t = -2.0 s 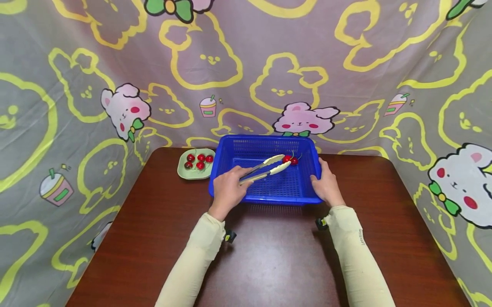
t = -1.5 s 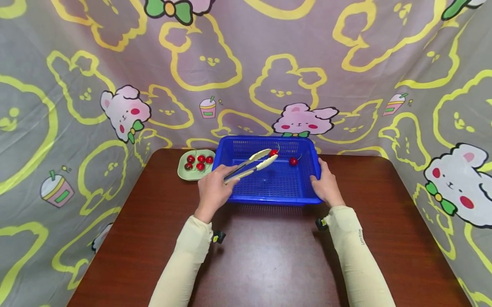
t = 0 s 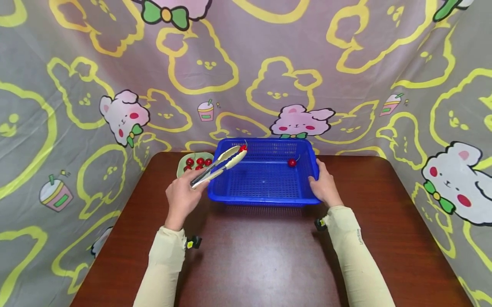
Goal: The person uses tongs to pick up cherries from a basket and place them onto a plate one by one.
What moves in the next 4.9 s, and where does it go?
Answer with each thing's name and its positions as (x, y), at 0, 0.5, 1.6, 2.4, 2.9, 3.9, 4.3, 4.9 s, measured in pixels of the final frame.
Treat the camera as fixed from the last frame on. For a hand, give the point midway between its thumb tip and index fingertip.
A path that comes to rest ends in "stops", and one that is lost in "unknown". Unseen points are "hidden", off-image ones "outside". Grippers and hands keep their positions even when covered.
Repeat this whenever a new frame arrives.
metal tongs with cream tips: (218, 167) (196, 168) (179, 174) (187, 179) (188, 180) (187, 180) (186, 176) (184, 168)
red cherry with stem: (243, 148) (221, 147) (200, 154) (207, 163) (208, 164) (208, 168) stops
left hand: (207, 175) (185, 177) (167, 184) (176, 190) (176, 191) (178, 189) (174, 186) (174, 176)

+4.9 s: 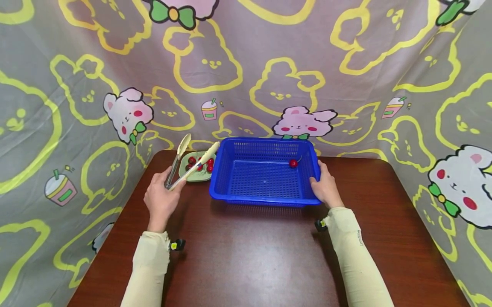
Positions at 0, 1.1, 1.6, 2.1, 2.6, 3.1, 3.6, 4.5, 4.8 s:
metal tongs with cream tips: (187, 166) (218, 163) (240, 165) (261, 169) (271, 171) stops
left hand: (177, 173) (207, 171) (229, 170) (252, 171) (265, 172) stops

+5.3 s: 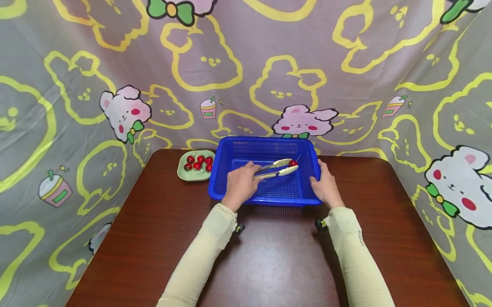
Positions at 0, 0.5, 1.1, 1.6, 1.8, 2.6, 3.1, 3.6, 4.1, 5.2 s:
metal tongs with cream tips: (271, 171) (264, 168) (254, 166) (245, 167) (242, 167) (222, 168) (212, 169) (201, 170) (186, 171) (179, 176)
red cherry with stem: (293, 164) (286, 159) (277, 155) (268, 156) (266, 156) (247, 153) (236, 153) (225, 152) (208, 152) (199, 159)
left hand: (262, 174) (254, 171) (242, 171) (231, 173) (228, 174) (209, 176) (199, 177) (188, 179) (172, 180) (166, 186)

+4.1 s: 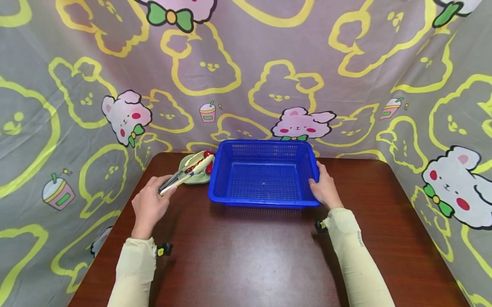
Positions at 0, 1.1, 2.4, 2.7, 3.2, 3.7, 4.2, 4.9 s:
metal tongs with cream tips: (186, 174) (179, 179) (177, 182) (177, 182) (176, 181) (176, 179) (175, 187) (170, 208)
red cherry with stem: (208, 154) (199, 162) (197, 169) (196, 169) (196, 175) stops
left hand: (173, 183) (166, 188) (164, 192) (164, 192) (164, 189) (165, 188) (163, 196) (157, 216)

